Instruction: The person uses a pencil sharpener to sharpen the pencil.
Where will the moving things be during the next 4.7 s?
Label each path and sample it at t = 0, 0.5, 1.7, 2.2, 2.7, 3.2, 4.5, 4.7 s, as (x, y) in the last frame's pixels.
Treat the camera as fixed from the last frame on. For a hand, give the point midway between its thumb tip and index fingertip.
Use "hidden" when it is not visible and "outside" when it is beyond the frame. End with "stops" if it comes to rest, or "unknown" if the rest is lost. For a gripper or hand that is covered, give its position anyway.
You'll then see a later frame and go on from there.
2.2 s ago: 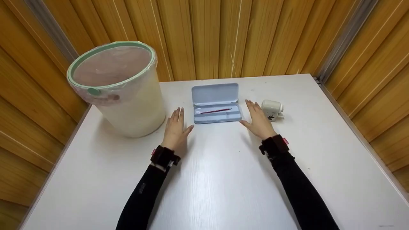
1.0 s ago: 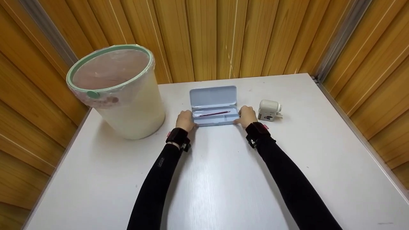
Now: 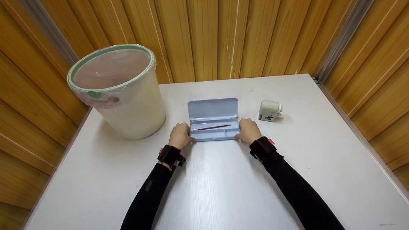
light blue pencil case: (214, 120) (214, 131) stops
red pencil: (213, 127) (212, 139) (213, 140) (213, 140) (211, 137) stops
white hand-crank pencil sharpener: (270, 111) (270, 111) (270, 111) (270, 111) (270, 111) (270, 111) (269, 115) (268, 121)
left hand: (196, 140) (194, 153) (212, 140) (211, 142) (207, 139) stops
right hand: (241, 137) (243, 147) (242, 149) (243, 149) (248, 144) (264, 111) (270, 115) (270, 119)

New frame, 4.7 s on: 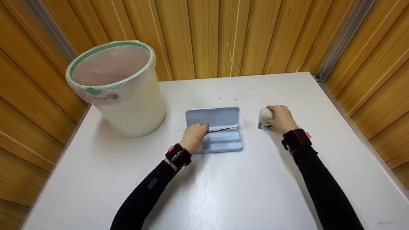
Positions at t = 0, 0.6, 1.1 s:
red pencil: (211, 132) (220, 127) (229, 128)
white hand-crank pencil sharpener: (268, 119) (263, 129) (262, 130)
left hand: (208, 134) (215, 130) (223, 129)
right hand: (270, 117) (265, 129) (264, 130)

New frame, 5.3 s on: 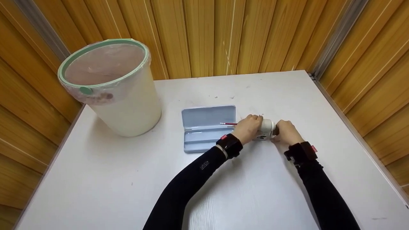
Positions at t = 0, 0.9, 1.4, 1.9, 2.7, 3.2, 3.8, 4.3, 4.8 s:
right hand: (277, 139) (280, 142) (281, 139) (283, 128) (279, 114) (275, 118) (274, 133) (280, 143) (280, 142)

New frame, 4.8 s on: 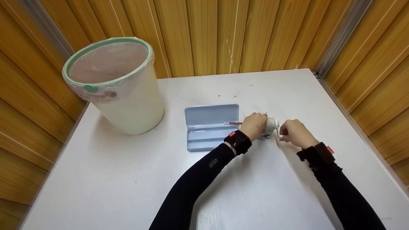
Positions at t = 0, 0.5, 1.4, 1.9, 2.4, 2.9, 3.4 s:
right hand: (284, 141) (285, 137) (285, 120) (282, 113) (279, 118) (279, 122) (279, 130)

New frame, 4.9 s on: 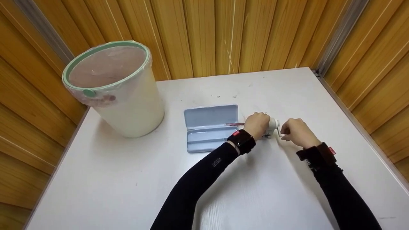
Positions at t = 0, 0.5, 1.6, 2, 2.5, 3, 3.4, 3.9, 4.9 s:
right hand: (285, 139) (286, 134) (285, 119) (284, 116) (283, 114) (282, 113) (281, 114) (279, 121) (281, 137)

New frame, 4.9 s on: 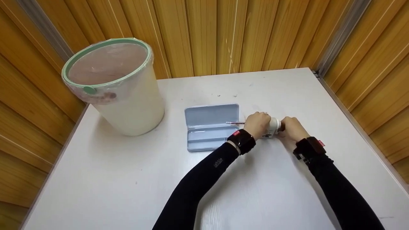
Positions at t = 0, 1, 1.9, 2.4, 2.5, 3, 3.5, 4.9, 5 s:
right hand: (281, 137) (286, 140) (287, 132) (288, 126) (288, 125) (286, 115) (283, 112) (281, 131) (280, 132)

